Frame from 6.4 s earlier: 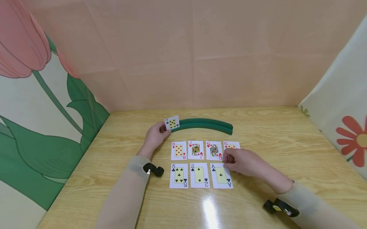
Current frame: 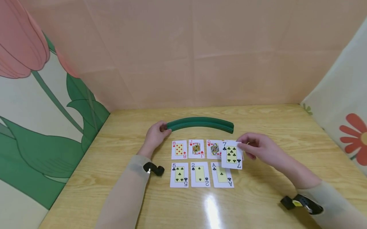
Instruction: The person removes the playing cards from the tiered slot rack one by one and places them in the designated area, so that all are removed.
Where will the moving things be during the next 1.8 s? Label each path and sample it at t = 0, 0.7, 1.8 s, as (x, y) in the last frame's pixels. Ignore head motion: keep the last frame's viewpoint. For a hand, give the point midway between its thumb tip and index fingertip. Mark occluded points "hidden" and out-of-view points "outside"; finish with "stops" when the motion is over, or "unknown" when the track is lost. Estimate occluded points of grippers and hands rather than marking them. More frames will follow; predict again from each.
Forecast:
seven of clubs playing card: (232, 155) (243, 166) (245, 174)
right hand: (244, 145) (254, 155) (253, 163)

